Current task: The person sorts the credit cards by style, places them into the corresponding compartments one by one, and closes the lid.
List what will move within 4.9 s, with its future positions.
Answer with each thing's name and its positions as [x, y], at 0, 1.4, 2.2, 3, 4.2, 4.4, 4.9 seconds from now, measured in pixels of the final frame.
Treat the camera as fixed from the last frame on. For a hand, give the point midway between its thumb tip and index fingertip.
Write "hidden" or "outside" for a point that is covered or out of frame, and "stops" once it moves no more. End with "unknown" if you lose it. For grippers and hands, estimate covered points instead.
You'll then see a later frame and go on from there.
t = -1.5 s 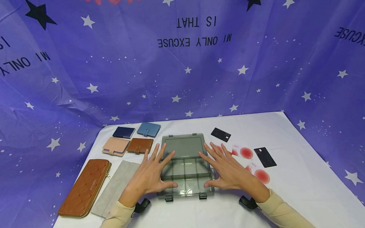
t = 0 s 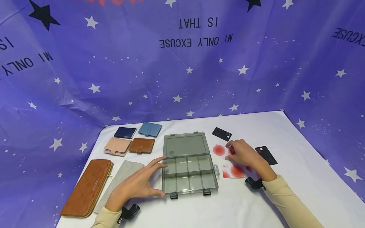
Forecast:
white card with red circle: [222, 150] [223, 143] [184, 164] [178, 166] stops
white card with red circle: [243, 149] [243, 149] [243, 149] [243, 149] [243, 149] [241, 150] [235, 147]
right hand: [226, 153] [227, 141] [188, 160] [186, 161] [246, 153] [246, 152] [240, 145]

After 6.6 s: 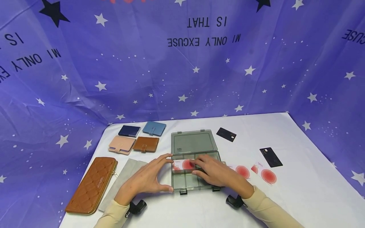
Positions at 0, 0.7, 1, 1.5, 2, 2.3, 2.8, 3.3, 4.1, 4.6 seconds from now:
white card with red circle: [240, 172] [240, 172] [240, 172] [238, 172] [234, 157] [216, 151] [193, 163] [184, 164] stops
right hand: [191, 167] [237, 164] [243, 171] [243, 171] [240, 154] [223, 150] [199, 159] [192, 163] [214, 158] [263, 171]

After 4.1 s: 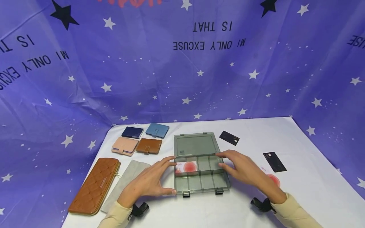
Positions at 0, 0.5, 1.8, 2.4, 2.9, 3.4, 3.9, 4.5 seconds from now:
white card with red circle: [271, 178] [266, 177] [243, 158] [201, 163] [189, 167] stops
right hand: [218, 161] [266, 175] [249, 158] [206, 159] [198, 166] [193, 172] [213, 157] [263, 160]

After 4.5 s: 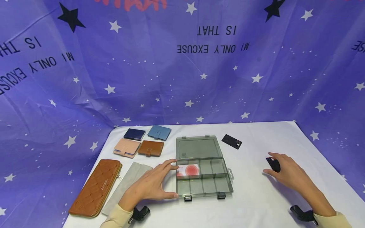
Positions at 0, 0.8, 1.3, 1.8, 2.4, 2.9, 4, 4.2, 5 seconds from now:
black credit card: [275, 165] [280, 165] [273, 163] [258, 158] [215, 157] [198, 185] [193, 188] [191, 189] [190, 188]
right hand: [266, 164] [284, 167] [280, 167] [265, 156] [222, 154] [203, 179] [200, 184] [198, 187] [197, 185]

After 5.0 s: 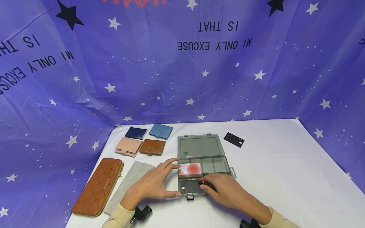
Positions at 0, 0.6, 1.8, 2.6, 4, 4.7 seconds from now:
black credit card: [234, 139] [234, 139] [236, 142] [231, 135] [193, 186] [193, 186]
left hand: [180, 181] [180, 181] [180, 181] [180, 180] [180, 180] [177, 163]
right hand: [199, 184] [223, 141] [241, 144] [236, 134] [197, 185] [214, 148]

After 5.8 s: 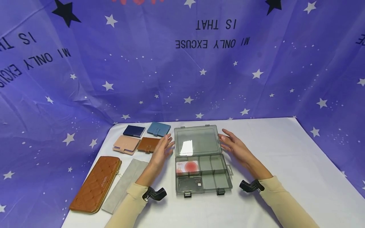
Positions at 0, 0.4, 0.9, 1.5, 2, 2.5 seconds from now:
translucent gray compartment box with lid: [201, 161] [201, 160] [203, 174] stops
left hand: [167, 136] [170, 133] [183, 162] [188, 189] [190, 190] [191, 190]
right hand: [222, 134] [222, 132] [221, 158] [220, 192] [217, 186] [217, 187]

